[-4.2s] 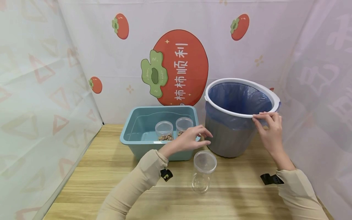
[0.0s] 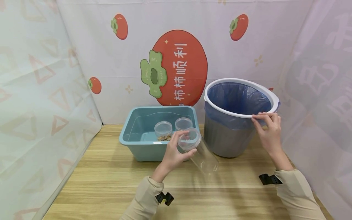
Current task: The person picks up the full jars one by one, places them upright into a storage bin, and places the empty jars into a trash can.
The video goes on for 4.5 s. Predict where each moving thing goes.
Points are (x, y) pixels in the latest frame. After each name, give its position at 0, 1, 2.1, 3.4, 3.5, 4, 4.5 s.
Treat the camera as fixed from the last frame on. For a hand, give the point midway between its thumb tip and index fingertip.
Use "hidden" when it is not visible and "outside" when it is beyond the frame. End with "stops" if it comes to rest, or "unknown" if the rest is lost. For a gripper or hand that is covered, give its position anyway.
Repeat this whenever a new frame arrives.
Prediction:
tall empty clear plastic jar: (199, 151) (194, 125) (200, 87) (224, 92) (225, 93) (225, 99) hidden
left hand: (192, 142) (185, 114) (188, 75) (222, 83) (223, 84) (224, 91) (209, 102)

